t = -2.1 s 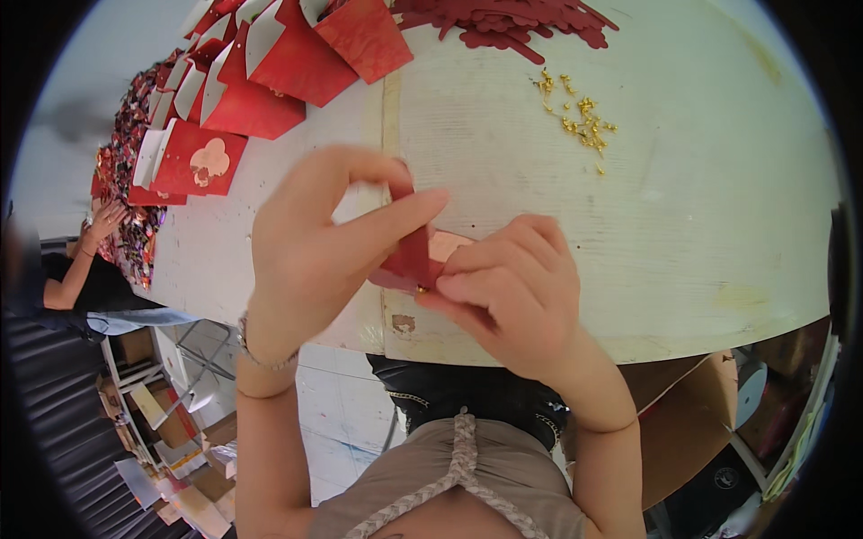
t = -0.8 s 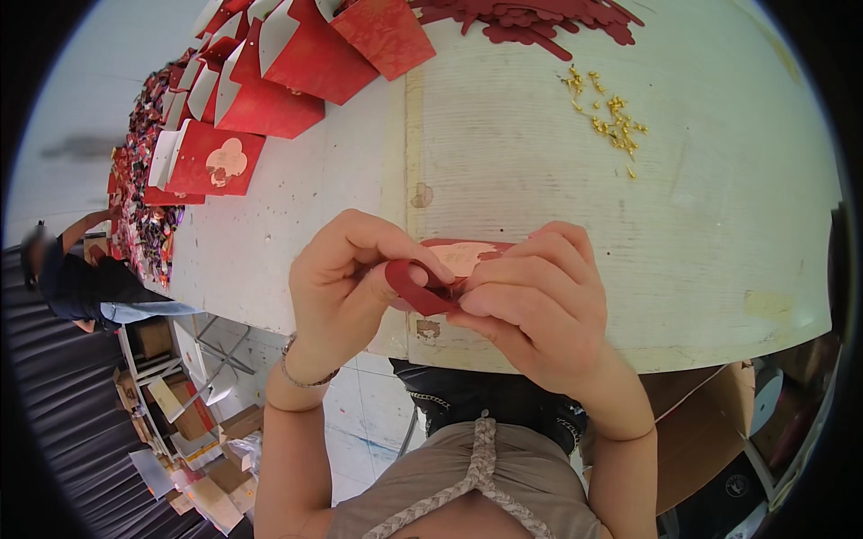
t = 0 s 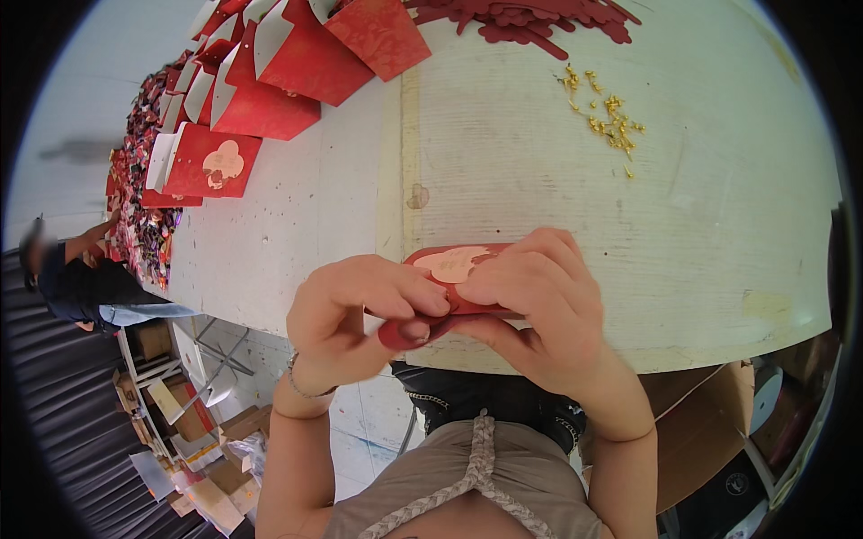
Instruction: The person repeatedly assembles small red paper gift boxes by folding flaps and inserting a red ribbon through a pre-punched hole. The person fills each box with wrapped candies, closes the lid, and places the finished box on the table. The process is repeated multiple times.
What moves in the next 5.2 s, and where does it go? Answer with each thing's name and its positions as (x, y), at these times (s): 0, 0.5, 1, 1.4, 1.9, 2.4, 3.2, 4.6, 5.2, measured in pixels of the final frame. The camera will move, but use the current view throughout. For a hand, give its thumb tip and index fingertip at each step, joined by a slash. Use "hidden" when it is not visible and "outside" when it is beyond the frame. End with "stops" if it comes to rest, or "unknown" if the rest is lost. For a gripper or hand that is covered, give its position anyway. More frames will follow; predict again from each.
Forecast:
red paper gift box: (456, 276) (450, 273) (454, 285) (463, 295) (465, 326) (466, 326) (678, 482) hidden hidden
dark red ribbon strip: (407, 333) (416, 326) (418, 349) (432, 305) (505, 312) (502, 297) (706, 460) hidden hidden
red paper gift box: (313, 55) (313, 55) (313, 55) (313, 55) (313, 55) (313, 55) (297, 64) (488, 316) (491, 276)
left hand: (419, 316)/(402, 303) (433, 313)/(434, 301) (455, 328)/(442, 318) (432, 307)/(438, 282) (465, 306)/(431, 274) (466, 307)/(442, 283) (292, 75)/(267, 64) (410, 330)/(442, 294) (403, 266)/(421, 228)
right hand: (464, 322)/(478, 299) (464, 325)/(462, 301) (471, 328)/(477, 309) (473, 333)/(482, 317) (462, 322)/(478, 304) (489, 306)/(483, 299) (713, 461)/(723, 443) (536, 352)/(545, 301) (515, 305)/(529, 251)

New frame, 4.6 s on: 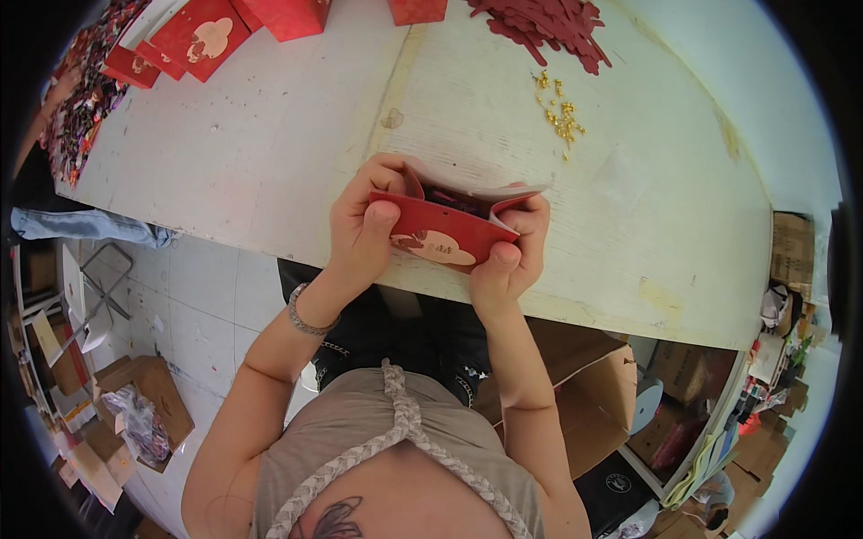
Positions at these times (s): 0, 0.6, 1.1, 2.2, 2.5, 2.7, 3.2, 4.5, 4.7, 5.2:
red paper gift box: (445, 226) (449, 197) (427, 181) (445, 220) (440, 220) (441, 226) (435, 219) (443, 168) (463, 198) (492, 119)
dark red ribbon strip: hidden hidden hidden hidden hidden hidden hidden (479, 147) (445, 164) hidden
left hand: (394, 206)/(407, 198) (390, 157)/(405, 138) (376, 144)/(393, 120) (442, 152)/(443, 125) (434, 150)/(445, 137) (431, 162)/(442, 159) (418, 171)/(423, 153) (422, 122)/(433, 113) (453, 140)/(465, 131) unknown
right hand: (498, 251)/(495, 225) (471, 221)/(488, 184) (453, 230)/(476, 202) (492, 174)/(495, 149) (484, 176)/(486, 150) (490, 175)/(486, 170) (494, 186)/(482, 173) (510, 148)/(514, 140) (486, 137)/(491, 116) (184, 452)/(174, 448)

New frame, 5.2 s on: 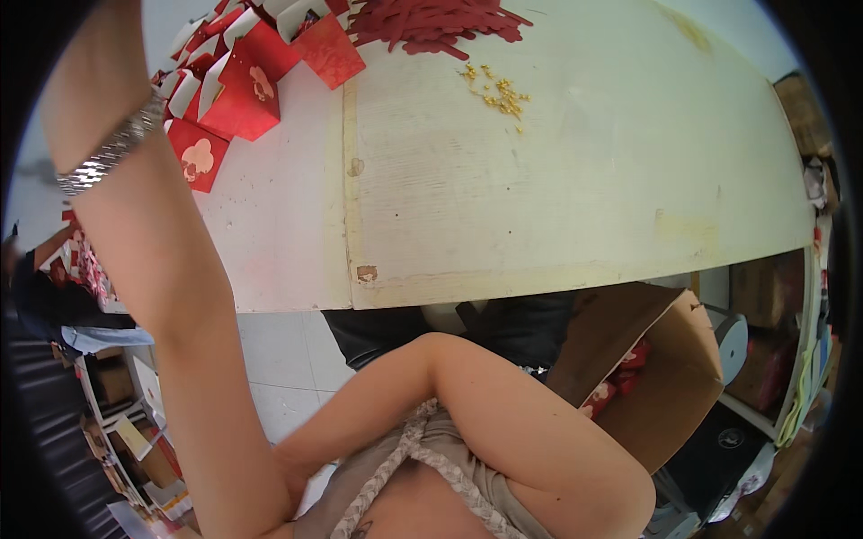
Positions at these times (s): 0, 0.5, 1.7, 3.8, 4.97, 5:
red paper gift box: (353, 134) (266, 28) (396, 220) (389, 219) (394, 244) (394, 243)
dark red ribbon strip: hidden hidden (367, 266) (372, 269) (385, 239) (385, 235)
right hand: (262, 492)/(255, 493) (320, 517)/(335, 512) (410, 228)/(398, 203) (404, 257)/(405, 232) (413, 231)/(386, 208) (410, 233)/(384, 208)

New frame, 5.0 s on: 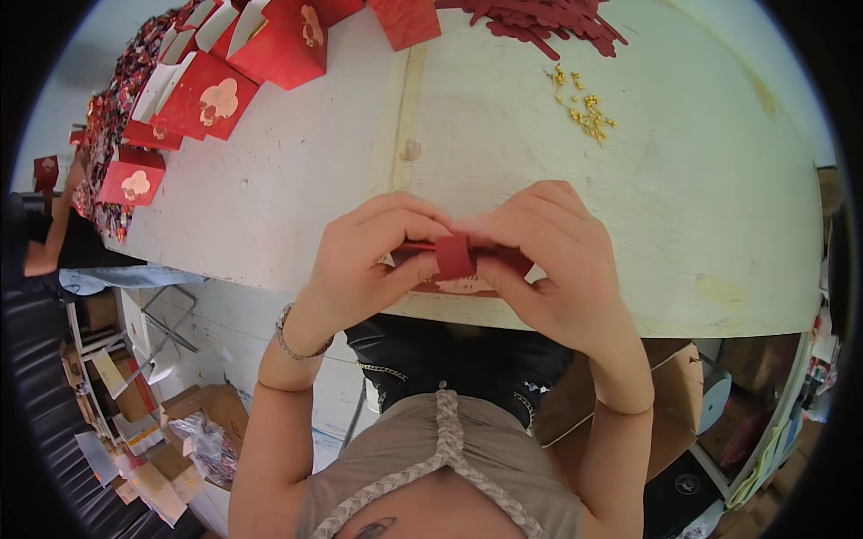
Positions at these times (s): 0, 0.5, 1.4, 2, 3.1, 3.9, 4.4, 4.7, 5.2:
dark red ribbon strip: (453, 256) (471, 287) hidden hidden hidden hidden hidden hidden hidden
red paper gift box: (283, 44) (283, 44) (469, 182) (476, 220) (464, 253) (452, 244) (474, 232) (480, 231) (441, 244)
left hand: (432, 259)/(440, 235) (449, 273)/(454, 258) (473, 246)/(410, 168) (380, 287)/(426, 191) (378, 240)/(408, 198) (377, 234)/(391, 183) (406, 201)/(419, 194) (406, 194)/(414, 170) (354, 193)/(384, 161)
right hand: (485, 262)/(470, 233) (479, 270)/(481, 265) (462, 297)/(516, 256) (509, 320)/(539, 264) (522, 234)/(530, 220) (472, 267)/(495, 247) (511, 215)/(538, 186) (532, 213)/(502, 179) (497, 224)/(482, 199)

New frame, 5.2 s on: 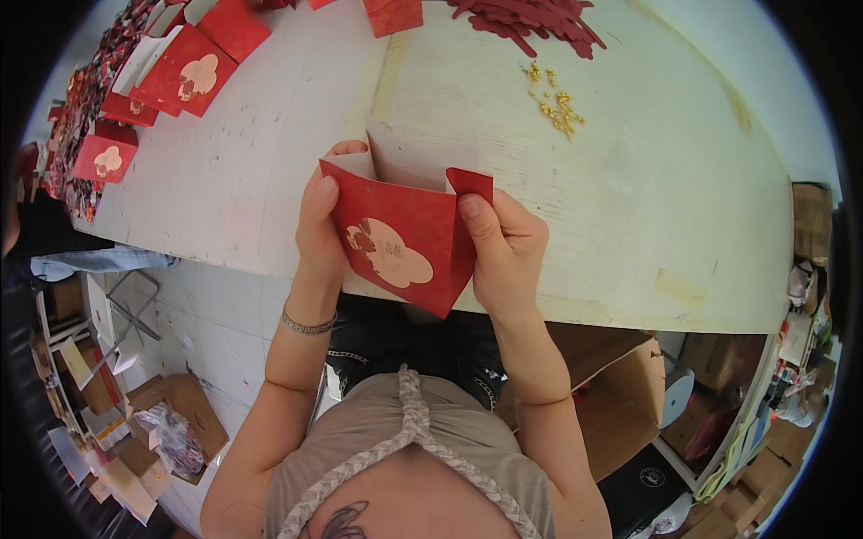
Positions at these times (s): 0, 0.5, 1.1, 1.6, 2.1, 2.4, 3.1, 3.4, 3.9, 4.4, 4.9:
red paper gift box: (405, 229) (403, 229) (418, 201) (439, 219) (437, 215) (434, 210) (427, 220) (397, 240) (409, 242) (428, 226) (425, 224)
left hand: (324, 168)/(355, 140) (331, 174)/(352, 142) (356, 180)/(367, 159) (392, 172)/(392, 164) (400, 158)/(373, 118) (417, 153)/(410, 126) (392, 160)/(401, 145) (332, 188)/(363, 157) (369, 213)/(376, 167) (409, 169)/(404, 139) (402, 171)/(397, 156)
right hand: (464, 203)/(450, 180) (470, 199)/(465, 171) (451, 202)/(472, 178) (489, 191)/(495, 182) (493, 172)/(504, 150) (481, 178)/(483, 154) (460, 187)/(470, 162) (473, 208)/(427, 177) (457, 200)/(461, 177) (485, 208)/(501, 184) (486, 186)/(499, 178)

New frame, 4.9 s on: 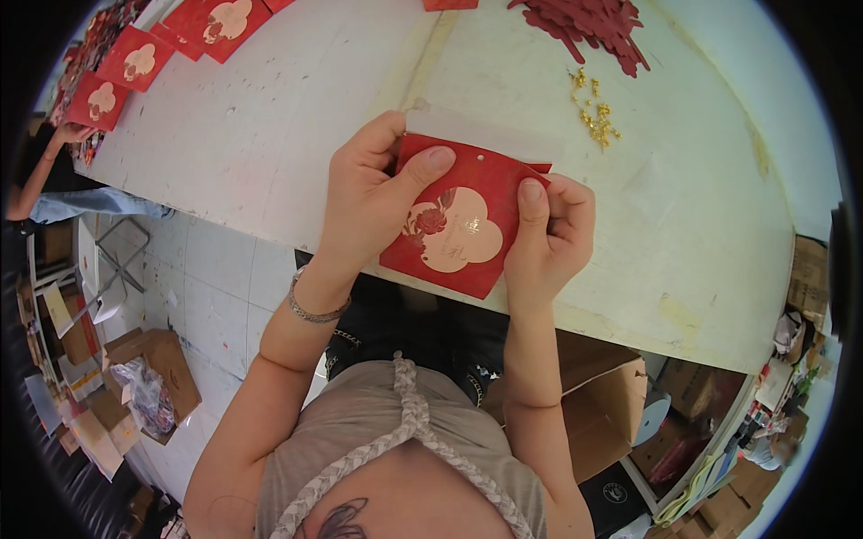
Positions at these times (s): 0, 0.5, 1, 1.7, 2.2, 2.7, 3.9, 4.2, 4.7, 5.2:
red paper gift box: (458, 213) (455, 212) (458, 211) (471, 233) (462, 227) (458, 228) (451, 231) (447, 235) (447, 258) (445, 267)
left hand: (445, 153)/(440, 136) (449, 139)/(438, 144) (428, 154)/(439, 134) (467, 236)/(466, 170) (467, 183)/(467, 139) (455, 161)/(467, 139) (429, 169)/(440, 153) (428, 174)/(444, 160) (421, 203)/(441, 201) (462, 221)/(445, 214)
right hand: (527, 185)/(541, 180) (496, 183)/(502, 179) (493, 208)/(535, 161) (505, 224)/(532, 226) (515, 193)/(534, 180) (522, 190)/(524, 170) (500, 195)/(508, 180) (509, 187)/(509, 179) (507, 216)/(505, 228) (505, 239)/(499, 244)

